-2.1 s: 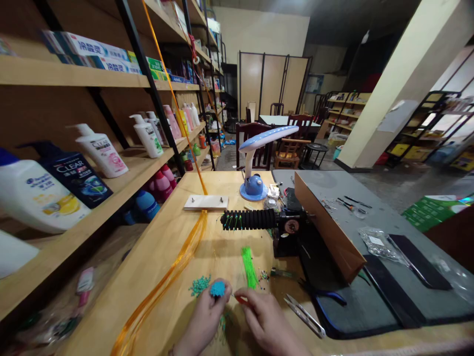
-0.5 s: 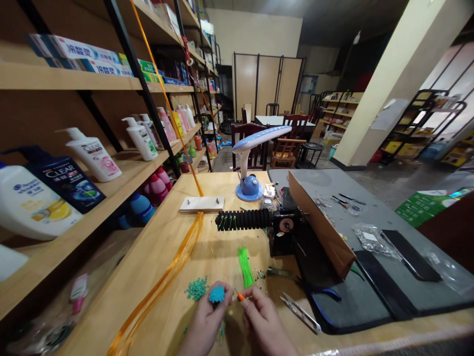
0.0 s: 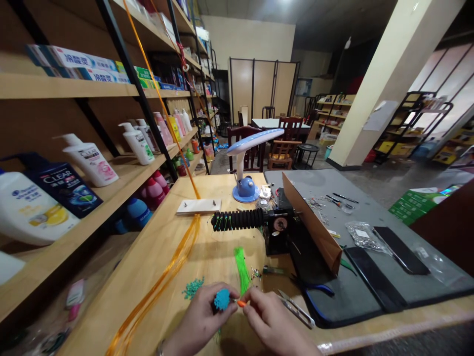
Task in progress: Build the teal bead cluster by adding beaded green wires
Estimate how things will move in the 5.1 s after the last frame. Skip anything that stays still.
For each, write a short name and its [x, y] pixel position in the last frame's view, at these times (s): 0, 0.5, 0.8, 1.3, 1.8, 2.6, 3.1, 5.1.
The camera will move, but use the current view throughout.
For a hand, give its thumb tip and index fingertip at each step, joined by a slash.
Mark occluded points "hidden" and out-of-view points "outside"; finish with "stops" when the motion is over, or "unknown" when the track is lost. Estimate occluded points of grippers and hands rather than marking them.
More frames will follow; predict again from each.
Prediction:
teal bead cluster: [222, 299] [220, 301] [220, 298] [215, 295] [214, 287] [216, 289] [220, 300] hidden
orange-handled awl: [241, 304] [242, 295] [246, 285] [254, 305] stops
blue-handled pliers: [313, 291] [313, 291] [313, 291] [313, 291] [298, 293] [247, 306] [250, 294] [322, 290]
metal thread snips: [298, 310] [298, 310] [298, 310] [298, 310] [298, 310] [298, 310] [298, 310] [239, 293]
left hand: [239, 302]/[240, 302] [237, 302]/[235, 311] [238, 299]/[233, 310] [232, 295]/[230, 303] [232, 286]/[232, 299] [234, 288]/[234, 295] [235, 299]/[233, 306] unknown
right hand: [245, 304]/[243, 314] [247, 309]/[246, 320] [249, 302]/[244, 309] [282, 300]/[280, 286] [296, 299]/[293, 289] [250, 323]/[248, 320] [250, 313]/[250, 313] [239, 301]/[239, 310]

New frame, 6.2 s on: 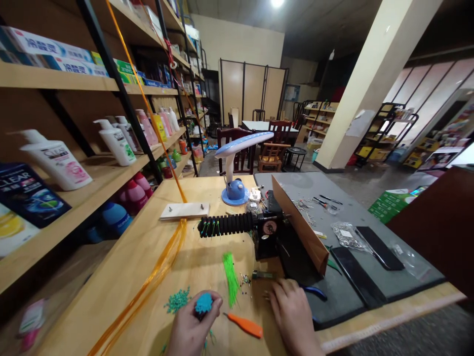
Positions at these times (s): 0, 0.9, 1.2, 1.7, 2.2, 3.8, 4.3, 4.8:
teal bead cluster: [204, 304] [212, 303] [214, 304] [214, 306] [213, 306] [204, 301] [202, 299] [197, 301]
metal thread snips: [268, 296] [284, 304] stops
green lighter: [263, 275] [236, 293] [235, 293] [234, 293] [233, 293] [267, 270] stops
left hand: [221, 298]/[219, 307] [222, 298]/[224, 299] [222, 298]/[225, 301] [220, 300]/[226, 300] [219, 300]/[224, 303] [217, 295]/[211, 298] stops
right hand: [273, 290]/[269, 285] [237, 276]/[235, 306] [235, 276]/[233, 308] [235, 275]/[232, 310] [233, 275]/[232, 308] [230, 299]/[221, 290] [224, 300]/[216, 300] [222, 303]/[217, 300]

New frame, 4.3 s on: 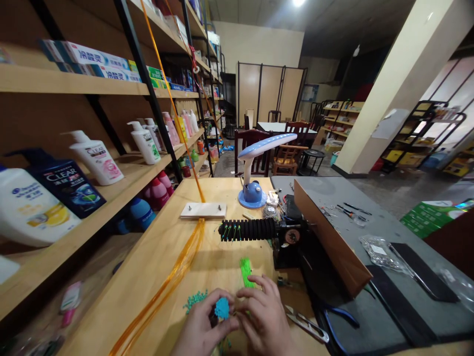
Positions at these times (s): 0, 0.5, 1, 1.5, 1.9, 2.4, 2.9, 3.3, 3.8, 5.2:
teal bead cluster: [222, 309] [216, 309] [212, 306] [215, 306] [215, 303] [220, 306] [224, 309] [222, 311] [210, 341] [180, 318]
left hand: [240, 317]/[233, 310] [233, 308]/[232, 311] [231, 307]/[230, 310] [234, 310]/[231, 309] [234, 307]/[231, 308] [237, 308]/[234, 312] [236, 309]/[233, 320] [234, 312]/[231, 323] [210, 345]/[223, 343] [186, 325]/[181, 334]
right hand: [244, 312]/[236, 311] [242, 315]/[237, 311] [237, 314]/[235, 317] [238, 313]/[238, 320] [237, 311]/[236, 317] [238, 305]/[236, 313] [236, 304]/[238, 311] [239, 305]/[240, 312] [241, 314]/[240, 322] [224, 348]/outside

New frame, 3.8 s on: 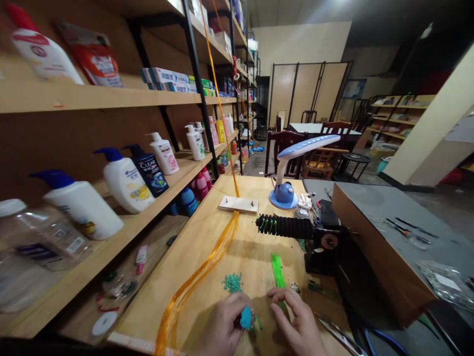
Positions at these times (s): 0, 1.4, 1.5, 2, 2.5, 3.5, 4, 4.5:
teal bead cluster: [246, 317] [221, 291] [209, 291] [218, 306] [216, 310] [202, 325] [157, 355] outside
left hand: [246, 320]/[257, 323] [225, 298]/[221, 304] [223, 295]/[219, 305] [239, 312]/[233, 301] [239, 316]/[232, 303] [225, 326]/[222, 318] [181, 348]/[183, 343] outside/[186, 346]
right hand: [274, 303]/[273, 310] [258, 328]/[250, 332] [249, 326]/[244, 335] [241, 311]/[237, 325] [239, 315]/[241, 325] [224, 322]/[230, 333] [210, 325]/[200, 312] outside/[200, 355]

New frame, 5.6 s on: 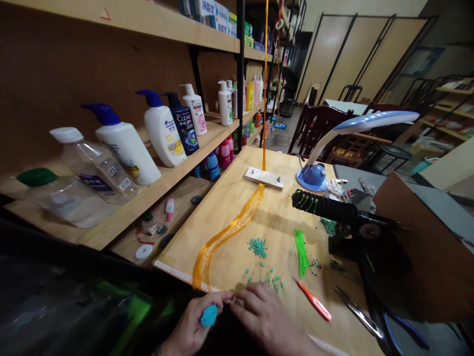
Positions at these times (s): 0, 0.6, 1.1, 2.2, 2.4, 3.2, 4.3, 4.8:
teal bead cluster: [209, 315] [209, 312] [219, 272] [231, 347] [234, 336] [218, 309] [244, 254] [264, 261]
left hand: [215, 314]/[225, 314] [219, 311]/[224, 314] [238, 277]/[237, 276] [231, 325]/[245, 324] [232, 321]/[247, 319] [237, 303]/[233, 309] [267, 259]/[258, 255] [281, 272]/[273, 270]
right hand: [239, 313]/[229, 302] [227, 308]/[228, 307] [248, 273]/[251, 283] [277, 301]/[269, 304] [275, 302]/[268, 305] [270, 302]/[261, 305] [275, 269]/[272, 280] [289, 266]/[281, 274]

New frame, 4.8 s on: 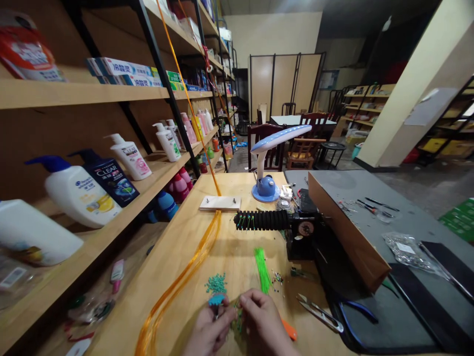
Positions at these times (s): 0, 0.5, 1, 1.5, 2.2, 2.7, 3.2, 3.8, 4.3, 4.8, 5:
left hand: [233, 306]/[231, 306] [242, 311]/[241, 308] [228, 301]/[233, 307] [234, 300]/[231, 296] [236, 300]/[233, 297] [235, 300]/[231, 297] [237, 302]/[232, 296] [237, 301]/[233, 296] [236, 299]/[231, 293] [236, 303]/[228, 296] [232, 295]/[228, 293]
right hand: [240, 295]/[240, 307] [240, 293]/[241, 304] [239, 310]/[242, 328] [233, 316]/[235, 333] [229, 312]/[235, 331] [230, 313]/[234, 331] [228, 311]/[235, 330] [230, 312]/[235, 331] [230, 311]/[235, 330] [232, 306]/[234, 324] [234, 295]/[227, 317]

